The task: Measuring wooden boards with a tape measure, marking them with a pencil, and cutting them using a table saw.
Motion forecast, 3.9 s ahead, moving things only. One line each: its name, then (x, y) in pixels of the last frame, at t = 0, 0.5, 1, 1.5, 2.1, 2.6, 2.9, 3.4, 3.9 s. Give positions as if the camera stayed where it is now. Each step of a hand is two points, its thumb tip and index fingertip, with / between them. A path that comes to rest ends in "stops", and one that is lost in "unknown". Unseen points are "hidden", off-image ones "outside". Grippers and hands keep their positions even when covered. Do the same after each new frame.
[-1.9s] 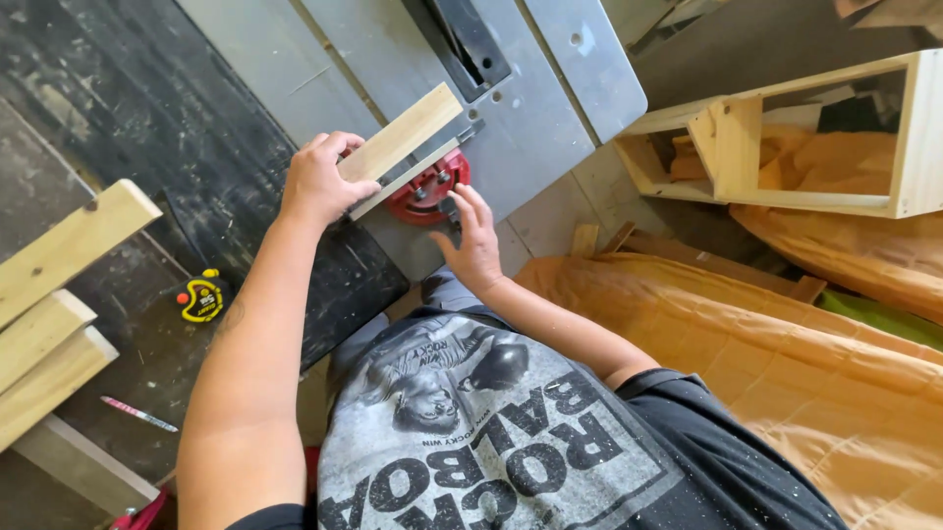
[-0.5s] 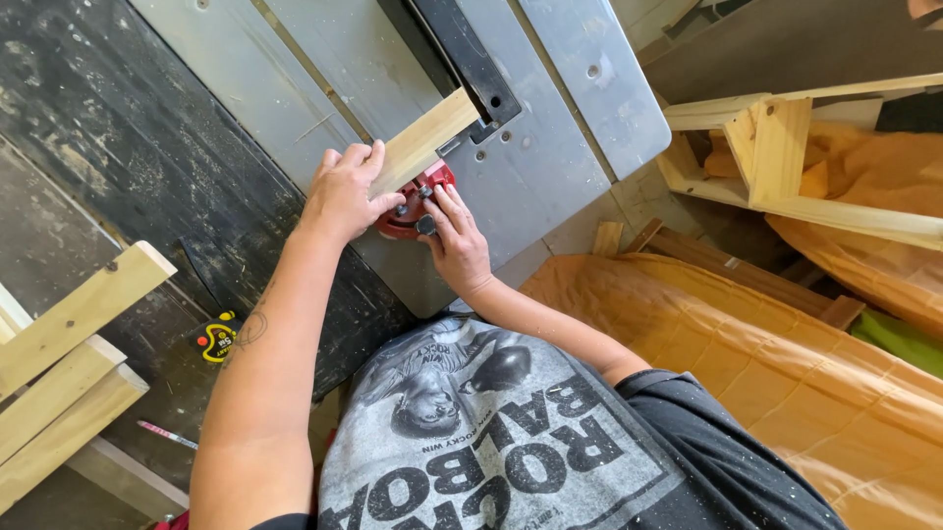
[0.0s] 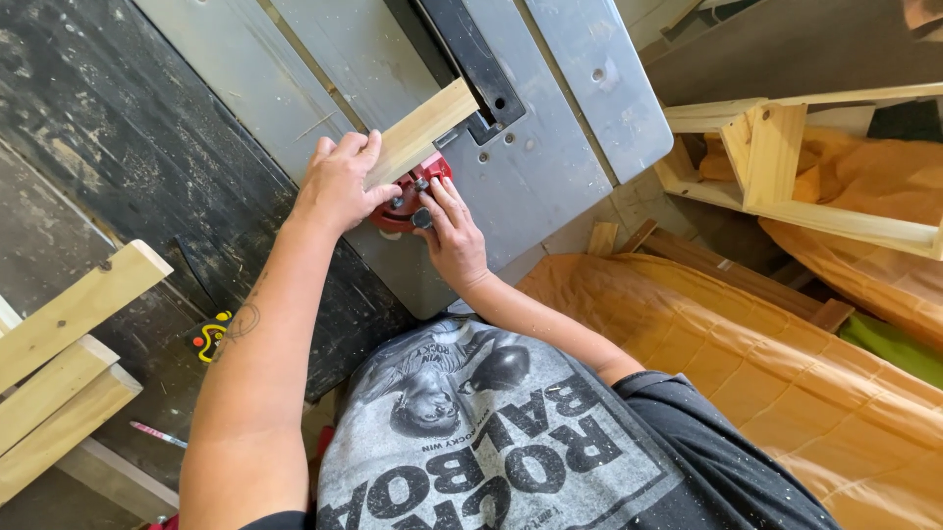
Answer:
short wooden board: (413, 135) (399, 116) (412, 133) (406, 123) (403, 116) (395, 108) (396, 113) (372, 201) (317, 358)
red miter gauge: (411, 194) (397, 180) (412, 194) (404, 187) (400, 180) (393, 173) (398, 178) (427, 222) (428, 223)
left hand: (395, 191)/(378, 136) (379, 172)/(361, 117) (393, 190)/(377, 135) (387, 184)/(369, 128) (382, 174)/(363, 121) (375, 163)/(355, 112) (379, 174)/(359, 118) (376, 219)/(356, 208) (284, 402)/(283, 409)
right hand: (411, 226)/(420, 192) (397, 212)/(405, 175) (411, 225)/(419, 193) (405, 218)/(413, 185) (400, 212)/(407, 179) (393, 206)/(401, 172) (397, 211)/(407, 179) (439, 262)/(452, 228) (391, 351)/(347, 330)

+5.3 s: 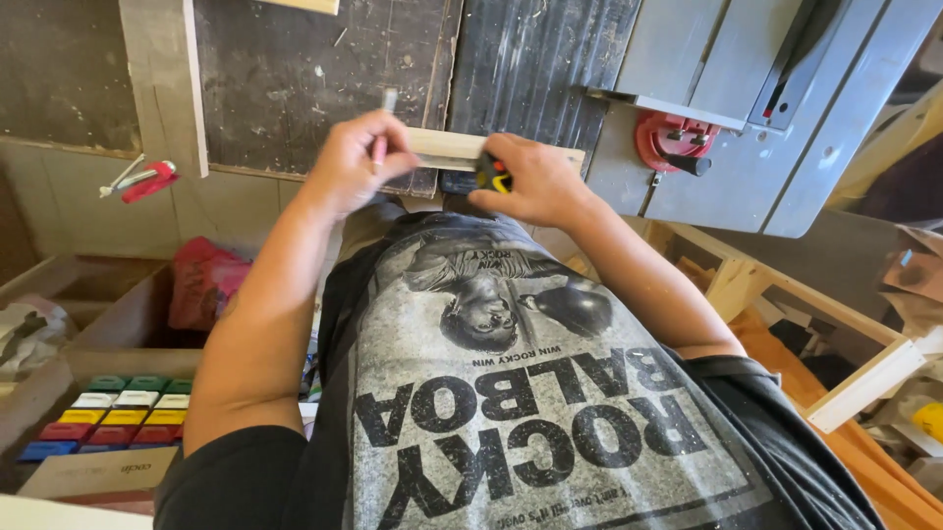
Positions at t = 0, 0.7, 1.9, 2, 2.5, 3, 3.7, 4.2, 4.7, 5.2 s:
short wooden board: (460, 149) (460, 149) (460, 149) (460, 149) (460, 149) (517, 130) (508, 139) (529, 98) (735, 90) (741, 106)
yellow and black tape measure: (495, 174) (586, 194) (587, 196) (587, 197) (587, 196) (553, 115) outside (482, 11) stops
red and white pencil: (383, 130) (350, 125) (518, 144) (518, 146) (518, 145) (340, 38) (343, 124) stops
left hand: (420, 160)/(410, 148) (391, 154)/(380, 142) (546, 157)/(542, 154) (546, 156)/(541, 153) (548, 154)/(543, 153) (356, 52)/(336, 59) (492, 182)/(488, 111) (476, 133)/(467, 81) (657, 97)/(697, 50) (686, 129)/(708, 77)
right hand: (468, 203)/(487, 165) (558, 176)/(561, 174) (569, 170)/(558, 176) (569, 170)/(559, 177) (569, 168)/(558, 176) (555, 158)/(600, 109) outside (654, 144)/(680, 142) (666, 159)/(691, 154) (672, 165)/(696, 151)

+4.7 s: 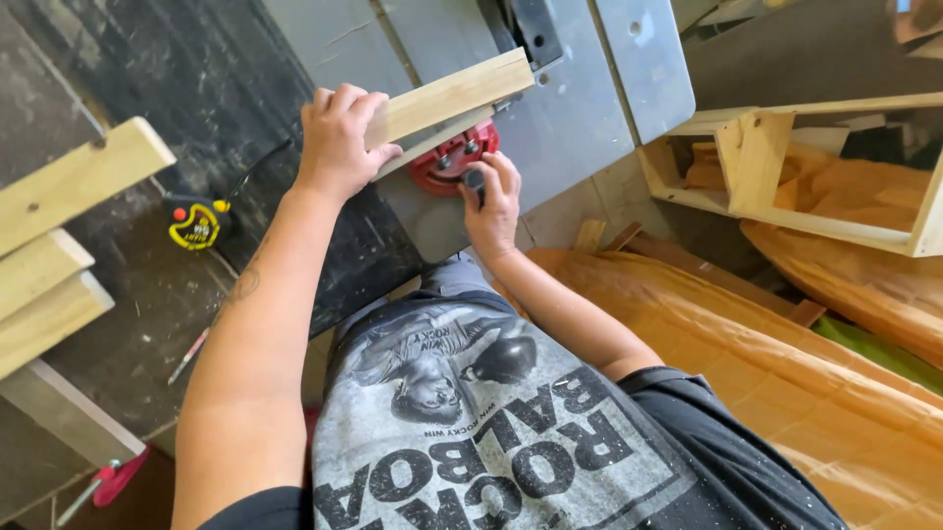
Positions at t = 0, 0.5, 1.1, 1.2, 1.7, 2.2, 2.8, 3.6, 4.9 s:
short wooden board: (435, 106) (482, 91) (484, 74) (484, 73) (478, 62) (471, 55) (465, 36) (454, 12) (423, 144)
red miter gauge: (454, 158) (457, 159) (451, 151) (450, 150) (444, 139) (442, 137) (438, 128) (428, 107) (457, 175)
left hand: (395, 152)/(382, 101) (449, 150)/(431, 94) (450, 137)/(440, 85) (450, 134)/(439, 84) (446, 122)/(431, 72) (446, 115)/(432, 69) (445, 101)/(427, 56) (433, 74)/(417, 31) (387, 169)/(372, 155)
right hand: (460, 182)/(470, 166) (468, 183)/(468, 164) (463, 175)/(460, 157) (463, 174)/(459, 156) (461, 165)/(452, 145) (457, 164)/(447, 143) (451, 151)/(444, 134) (436, 132)/(435, 117) (460, 206)/(476, 177)

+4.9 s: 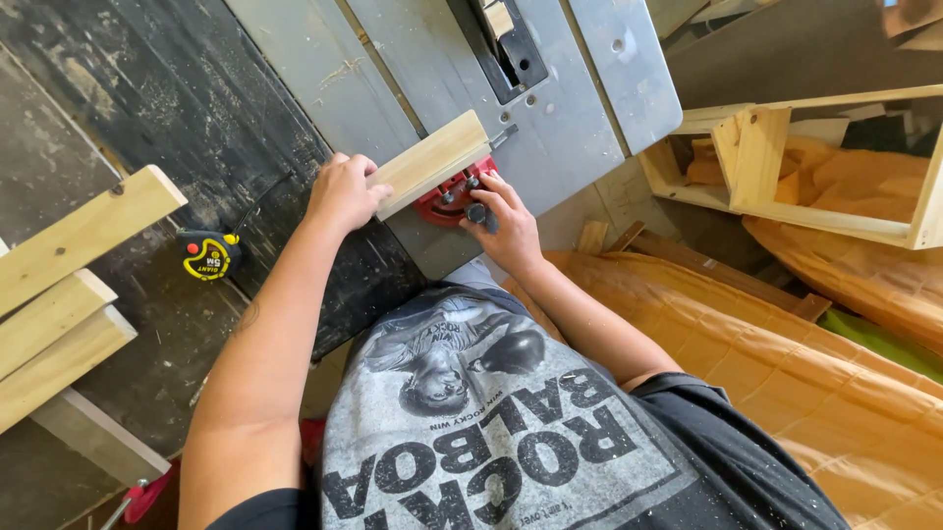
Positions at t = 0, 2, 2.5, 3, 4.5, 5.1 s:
short wooden board: (420, 166) (33, 220) hidden hidden hidden hidden
yellow and black tape measure: (208, 258) (208, 258) (208, 258) (208, 258) (217, 287) (188, 319)
medium-length wooden board: hidden outside outside outside (3, 430) (14, 419)
left hand: (387, 190)/(372, 176) (17, 338)/outside unknown
right hand: (458, 222)/(472, 193) (275, 332)/(270, 306) (295, 354)/(295, 337) (242, 379)/(243, 364) (215, 305)/(204, 254) (182, 334)/(179, 291)

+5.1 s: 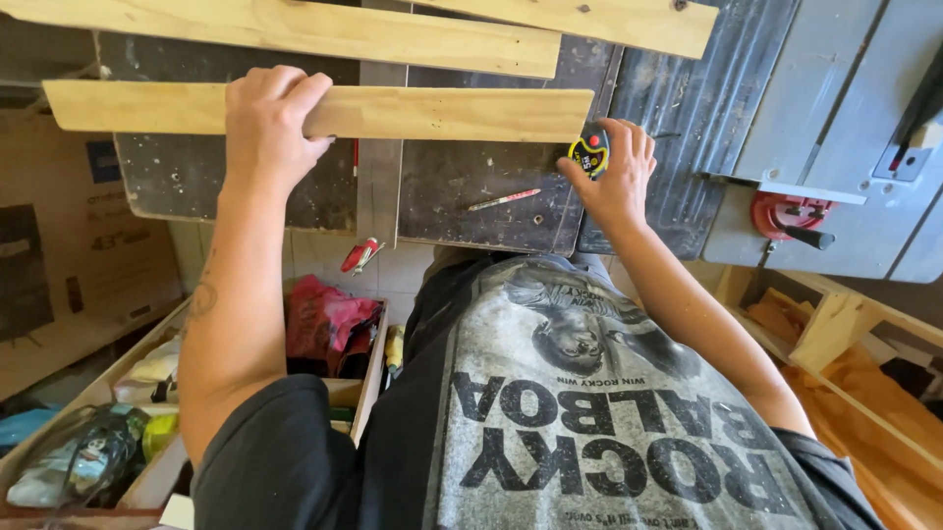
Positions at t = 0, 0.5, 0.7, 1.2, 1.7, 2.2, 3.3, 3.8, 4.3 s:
long board with pointed end: (295, 28) (295, 28) (274, 33) (299, 119) (371, 287) (474, 376) (416, 372) (392, 432) (416, 350)
medium-length wooden board: (324, 110) (265, 98) (234, 92) (266, 79) stops
left hand: (321, 134)/(322, 88) (284, 121)/(269, 70) (321, 131)/(286, 72) (298, 67)/(312, 27) (355, 250)/(370, 247) (479, 357)/(476, 336) (412, 339)/(410, 329) (421, 452)/(383, 409) (413, 402)/(403, 359)
right hand: (562, 161)/(599, 125) (564, 65)/(569, 57) (545, 62)/(541, 81) (602, 134)/(595, 125) (650, 218)/(623, 196) (730, 233)/(685, 220) unknown

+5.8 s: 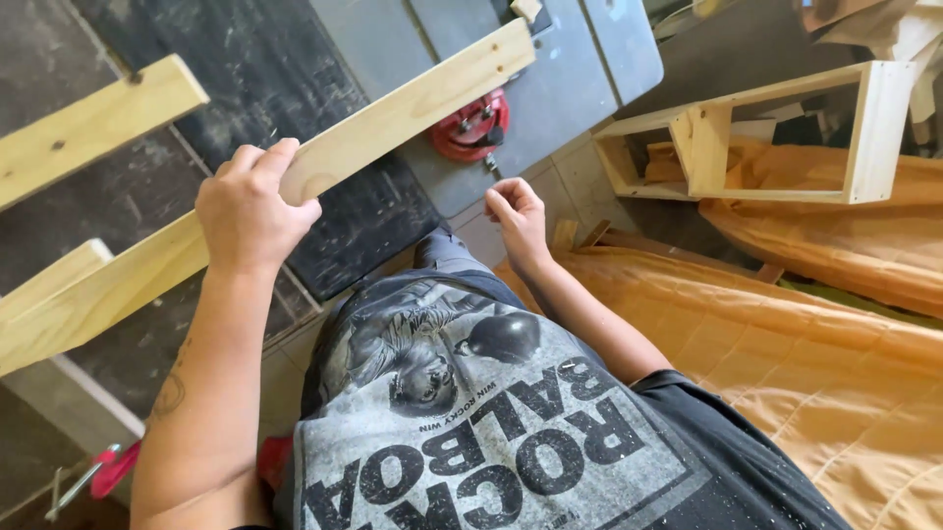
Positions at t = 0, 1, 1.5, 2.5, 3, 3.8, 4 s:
long board with pointed end: (302, 177) (337, 159) (333, 165) (388, 120) (400, 113) stops
small wood offcut: (526, 9) outside outside outside stops
left hand: (307, 191)/(291, 146) (348, 160)/(340, 120) (341, 175)/(326, 132) (405, 118)/(410, 76) (371, 118)/(368, 90) (291, 197)/(241, 155) (369, 175)/(360, 95)
right hand: (488, 191)/(490, 192) (580, 15)/outside outside (485, 175)/(492, 130) (484, 172)/(489, 134) (560, 112)/(558, 112) (615, 32)/outside

